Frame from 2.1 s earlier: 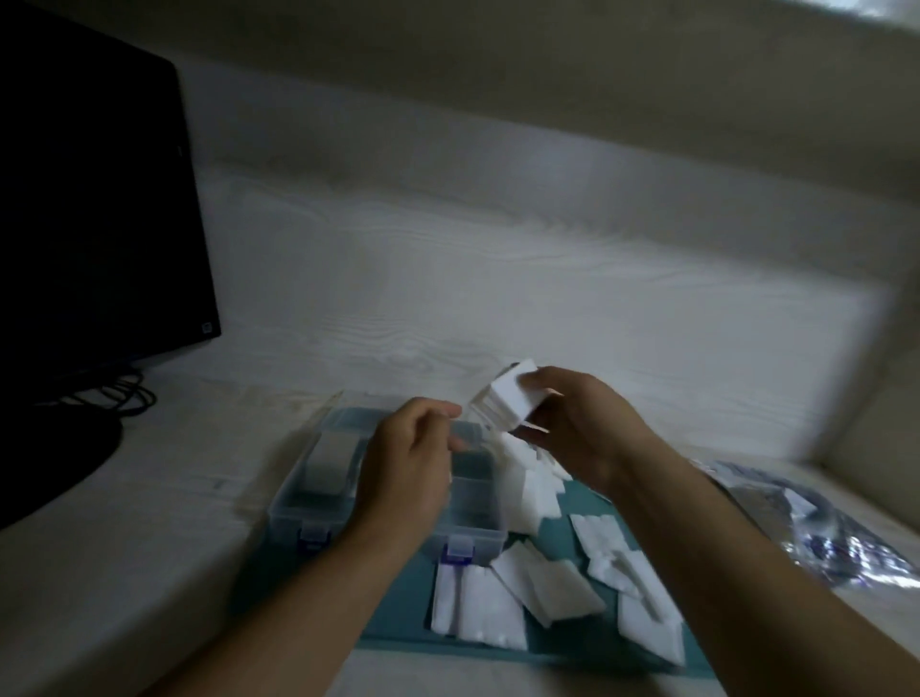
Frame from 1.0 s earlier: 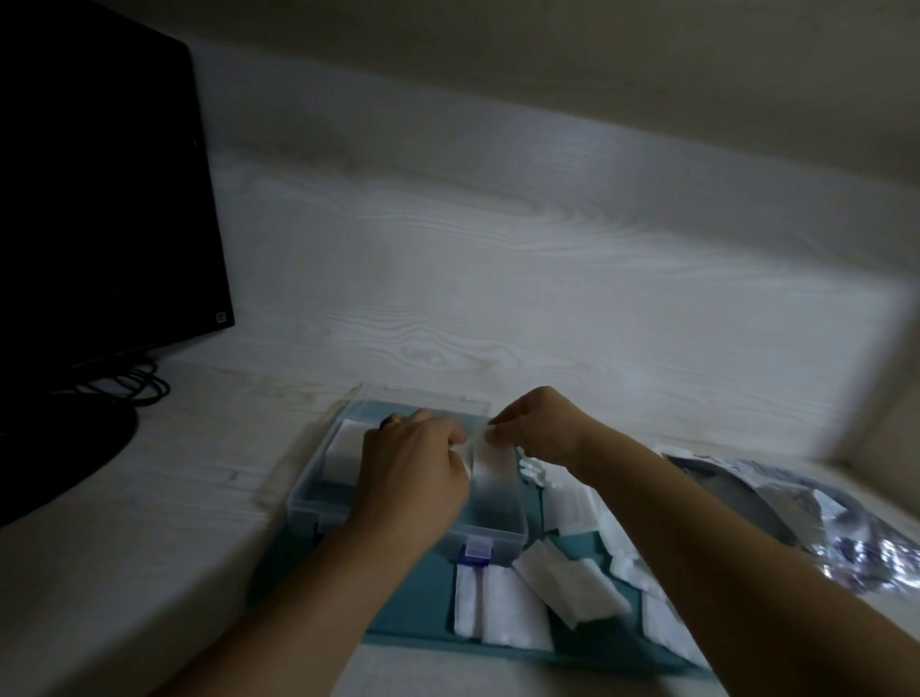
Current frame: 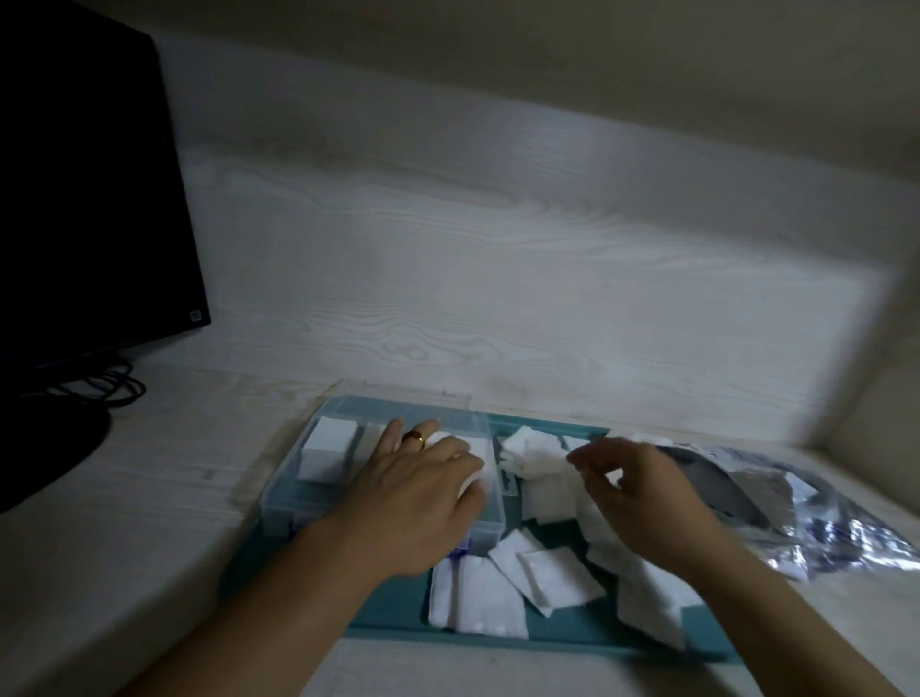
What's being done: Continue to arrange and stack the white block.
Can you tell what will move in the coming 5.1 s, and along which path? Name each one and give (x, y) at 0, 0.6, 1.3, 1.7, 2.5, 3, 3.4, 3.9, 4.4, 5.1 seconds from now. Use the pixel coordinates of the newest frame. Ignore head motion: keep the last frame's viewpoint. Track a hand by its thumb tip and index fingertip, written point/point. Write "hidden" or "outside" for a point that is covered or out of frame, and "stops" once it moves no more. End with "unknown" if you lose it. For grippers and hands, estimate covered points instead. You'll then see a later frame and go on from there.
stack of white cotton pads: (549, 497) (567, 506) (598, 484) (562, 480) (538, 488) (529, 484) (565, 512) (553, 517) (555, 524) (561, 502)
left hand: (482, 475)/(484, 459) (508, 480)/(510, 486) (562, 439)/(547, 416) (523, 430)/(549, 451) (499, 425)/(535, 444) (489, 410)/(535, 442) (531, 443)/(561, 457) (549, 497)/(559, 495) (543, 502)/(559, 502) (565, 482)/(569, 485)
right hand: (585, 465)/(563, 454) (553, 522)/(532, 470) (581, 445)/(579, 484) (566, 459)/(568, 410) (541, 502)/(569, 386) (556, 544)/(545, 448) (517, 550)/(535, 414) (506, 566)/(505, 432) (505, 568)/(508, 430) (514, 546)/(523, 451)

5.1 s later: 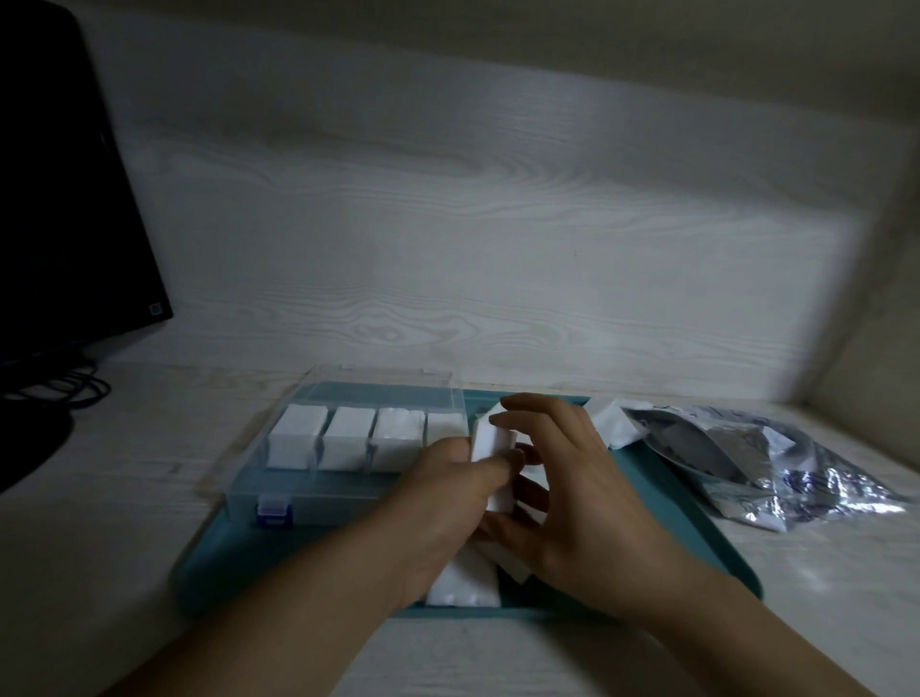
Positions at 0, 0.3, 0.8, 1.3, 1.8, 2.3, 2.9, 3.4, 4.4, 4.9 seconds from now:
stack of white cotton pads: (494, 463) (489, 460) (498, 450) (497, 449) (500, 452) (503, 455) (501, 442) (499, 451) (495, 470) (493, 481)
left hand: (531, 450)/(537, 452) (517, 447)/(538, 456) (492, 386)/(534, 422) (470, 386)/(516, 425) (475, 392)/(511, 422) (477, 402)/(506, 425) (488, 409)/(513, 425) (499, 406)/(537, 435) (519, 475)/(532, 468) (519, 482)/(535, 467)
right hand: (478, 516)/(487, 421) (477, 514)/(486, 402) (482, 497)/(490, 408) (481, 497)/(484, 414) (479, 499)/(493, 413) (485, 506)/(508, 421) (544, 418)/(539, 419) (555, 414)/(537, 404) (472, 534)/(468, 407) (469, 540)/(457, 414)

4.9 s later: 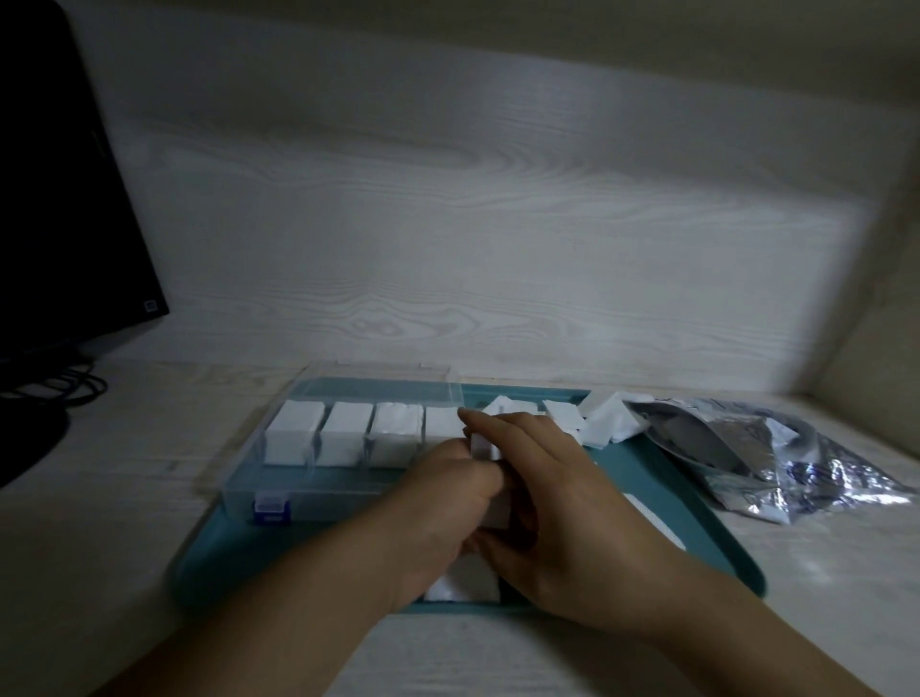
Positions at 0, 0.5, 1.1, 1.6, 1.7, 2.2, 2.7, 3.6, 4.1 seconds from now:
stack of white cotton pads: (492, 474) (492, 467) (487, 462) (490, 460) (488, 449) (479, 368) (441, 428) stops
left hand: (519, 475)/(534, 460) (521, 473)/(542, 472) (527, 462)/(547, 466) (525, 459)/(545, 471) (528, 452)/(538, 463) (495, 393)/(501, 412) (403, 412)/(419, 407) (422, 425)/(437, 403) (458, 430)/(465, 395)
right hand: (468, 535)/(455, 406) (465, 536)/(468, 394) (523, 475)/(471, 413) (516, 482)/(471, 405) (521, 441)/(482, 413) (517, 355)/(505, 360) (453, 389)/(458, 388) (492, 346)/(489, 357) (552, 494)/(541, 441)

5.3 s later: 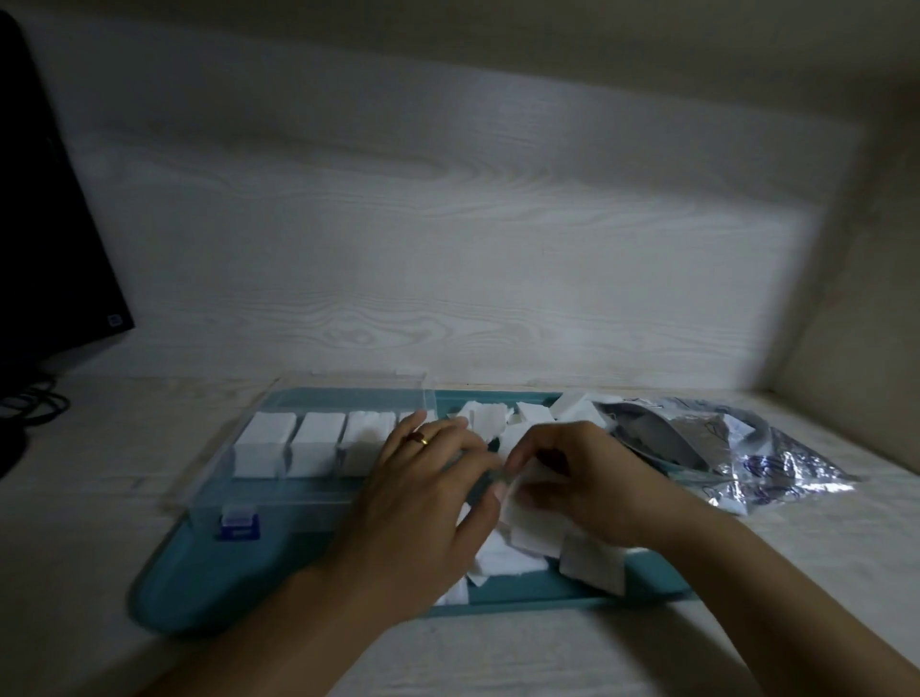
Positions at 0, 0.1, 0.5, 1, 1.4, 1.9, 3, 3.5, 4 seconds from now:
stack of white cotton pads: (536, 510) (542, 498) (483, 475) (476, 452) (476, 453) (473, 475) stops
left hand: (501, 483)/(503, 470) (490, 427)/(505, 427) (464, 404)/(528, 429) (457, 397)/(513, 420) (464, 400)/(520, 416) (455, 394)/(506, 436) (497, 478)/(511, 459) (494, 468)/(509, 458) (505, 464)/(505, 457)
right hand: (517, 493)/(503, 475) (512, 473)/(504, 417) (478, 451)/(487, 361) (462, 509)/(471, 380) (458, 519)/(470, 378) (456, 537)/(457, 400) (457, 537)/(448, 427) (458, 530)/(449, 416) (455, 533)/(447, 407)

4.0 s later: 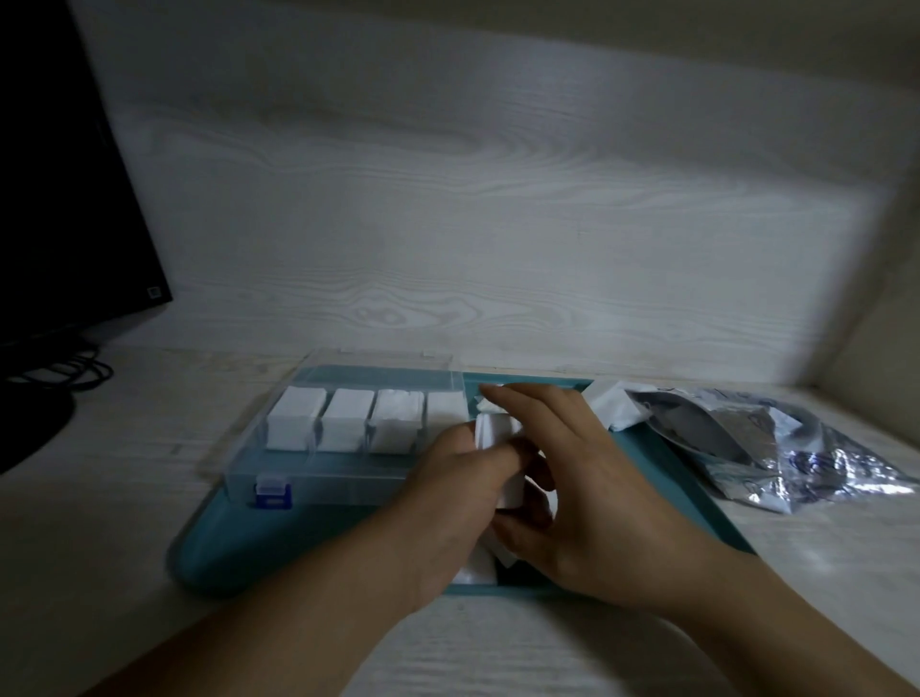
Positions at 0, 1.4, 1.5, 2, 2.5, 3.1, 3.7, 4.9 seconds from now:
stack of white cotton pads: (499, 456) (494, 452) (494, 448) (497, 450) (495, 458) (478, 441) (467, 439) (463, 440)
left hand: (539, 447)/(539, 440) (518, 460)/(533, 463) (526, 442)/(552, 456) (535, 448)/(561, 445) (479, 357)/(549, 443) (454, 349)/(530, 414) (474, 376)/(495, 389) (454, 368)/(502, 403)
right hand: (489, 513)/(483, 385) (479, 519)/(469, 386) (466, 503)/(473, 376) (552, 475)/(486, 403) (537, 415)/(512, 426) (591, 391)/(567, 384) (559, 433)/(548, 418) (516, 521)/(522, 470)

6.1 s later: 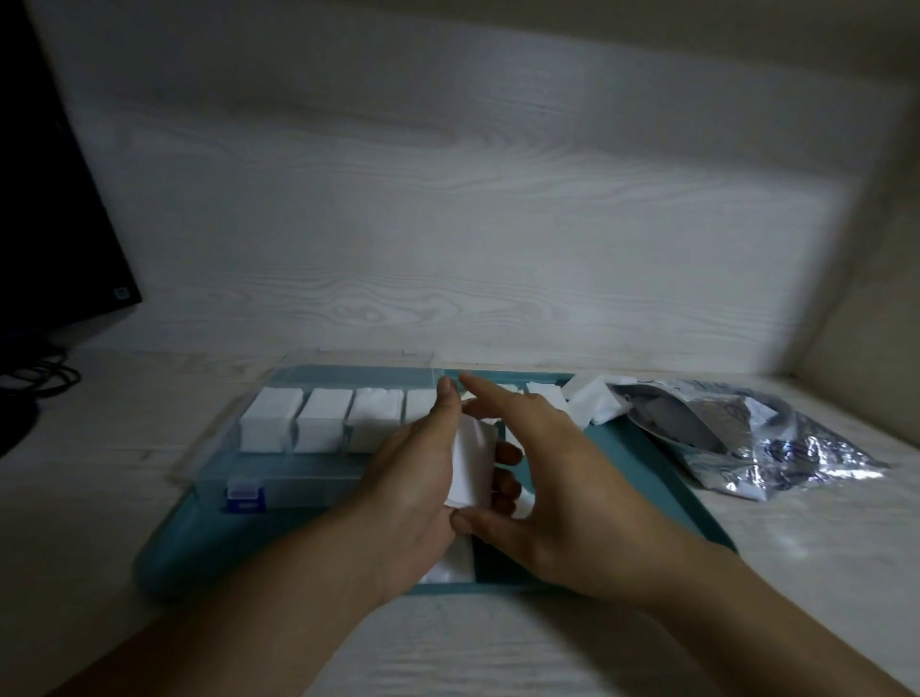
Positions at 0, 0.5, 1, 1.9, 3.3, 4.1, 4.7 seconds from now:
stack of white cotton pads: (471, 461) (476, 468) (470, 471) (434, 448) (430, 446) (433, 447) (468, 485)
thin bunch of white cotton pads: hidden hidden hidden (557, 466) (520, 486) (529, 420) (499, 420)
left hand: (453, 372)/(506, 404) (489, 379)/(526, 416) (449, 354)/(531, 414) (432, 358)/(465, 410) (439, 374)/(476, 411) (435, 377)/(474, 412) (469, 382)/(522, 419)
right hand: (452, 519)/(457, 370) (454, 521)/(493, 336) (451, 532)/(484, 341) (555, 388)/(546, 371) (502, 468)/(512, 450) (544, 390)/(540, 410) (525, 390)/(522, 389)

